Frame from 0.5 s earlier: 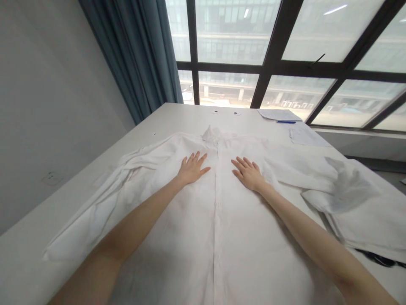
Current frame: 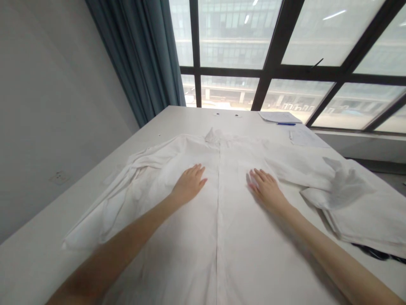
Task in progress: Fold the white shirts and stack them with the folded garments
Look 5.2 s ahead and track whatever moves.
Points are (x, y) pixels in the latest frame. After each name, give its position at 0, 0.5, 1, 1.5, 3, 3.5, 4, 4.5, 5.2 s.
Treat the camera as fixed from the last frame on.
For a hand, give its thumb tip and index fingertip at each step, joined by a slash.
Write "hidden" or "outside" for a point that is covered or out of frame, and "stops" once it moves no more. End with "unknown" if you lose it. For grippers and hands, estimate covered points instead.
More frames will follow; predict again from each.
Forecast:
left hand: (205, 179)/(203, 169) (207, 211)/(210, 193) (183, 213)/(188, 198) (153, 194)/(150, 183) (147, 199)/(156, 190) (195, 186)/(196, 174) (186, 176)/(183, 166) (179, 216)/(184, 201) (201, 296)/(213, 259)
right hand: (250, 185)/(249, 175) (254, 210)/(248, 195) (282, 211)/(278, 199) (291, 207)/(291, 195) (297, 212)/(282, 201) (252, 192)/(247, 181) (259, 190)/(258, 178) (285, 232)/(272, 214) (283, 271)/(274, 245)

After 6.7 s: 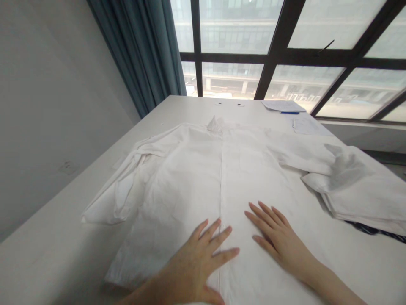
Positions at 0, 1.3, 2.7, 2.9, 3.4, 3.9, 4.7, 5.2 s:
left hand: outside/(239, 251) (228, 182)/(232, 155) (195, 166)/(197, 172) (204, 193)/(202, 199) (204, 187)/(200, 186) (194, 181)/(188, 183) (209, 189)/(213, 178) (195, 199)/(199, 181)

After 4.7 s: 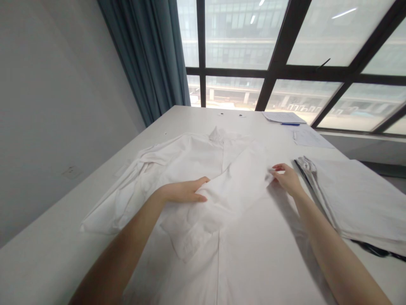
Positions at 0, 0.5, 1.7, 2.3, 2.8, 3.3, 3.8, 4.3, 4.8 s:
left hand: (209, 201)/(212, 190) (194, 211)/(199, 192) (209, 241)/(210, 243) (232, 167)/(235, 166) (233, 164)/(237, 163) (235, 171)/(237, 163) unknown

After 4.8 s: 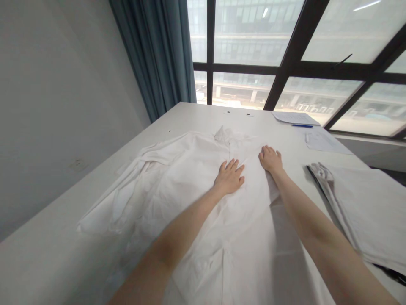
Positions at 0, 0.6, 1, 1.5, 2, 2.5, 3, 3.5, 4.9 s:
white long-sleeved shirt: (225, 203) (224, 205) (226, 209) (225, 214) (225, 215) (224, 218) stops
left hand: (244, 177)/(244, 166) (245, 178)/(244, 167) (236, 181)/(241, 175) (224, 256)/(236, 235) (195, 283)/(218, 256) (195, 267)/(208, 267) (197, 253)/(202, 243) (194, 252)/(213, 240) (194, 252)/(213, 239)
right hand: (260, 153)/(261, 147) (264, 164)/(266, 158) (266, 167)/(269, 157) (257, 181)/(256, 170) (240, 230)/(230, 216) (240, 236)/(230, 231) (237, 247)/(230, 242) (232, 226)/(227, 218) (234, 220)/(225, 222)

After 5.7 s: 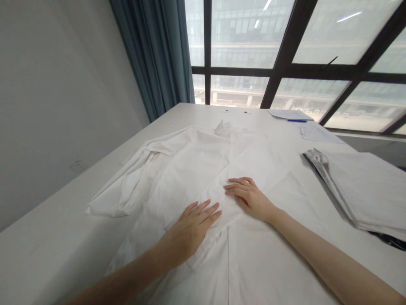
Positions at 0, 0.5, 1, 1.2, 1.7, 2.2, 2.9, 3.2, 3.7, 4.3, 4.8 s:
left hand: (202, 224)/(221, 215) (201, 224)/(221, 214) (201, 223)/(221, 215) (202, 222)/(221, 215) (213, 236)/(222, 217) (213, 239)/(223, 219) (211, 239)/(226, 222) (213, 239)/(220, 215) (214, 238)/(220, 214) (213, 237)/(221, 212) (212, 237)/(221, 216)
right hand: (238, 195)/(226, 196) (245, 186)/(235, 183) (237, 195)/(225, 196) (241, 191)/(230, 194) (234, 191)/(227, 180) (248, 179)/(241, 170) (243, 184)/(235, 178) (240, 197)/(229, 196) (237, 202)/(222, 197) (236, 197)/(225, 193) (240, 194)/(229, 192)

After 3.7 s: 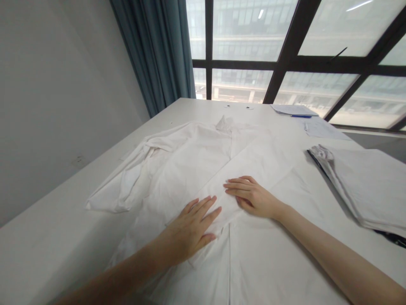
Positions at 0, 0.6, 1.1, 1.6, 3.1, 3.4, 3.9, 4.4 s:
left hand: (215, 234)/(221, 211) (214, 234)/(222, 209) (213, 234)/(223, 212) (214, 234)/(221, 207) (212, 233)/(222, 215) (213, 230)/(221, 216) (209, 222)/(217, 217) (205, 216)/(214, 212)
right hand: (239, 198)/(223, 194) (238, 194)/(226, 190) (241, 191)/(231, 189) (241, 196)/(225, 191) (241, 189)/(231, 187) (236, 197)/(224, 185) (234, 199)/(224, 194) (242, 186)/(232, 180)

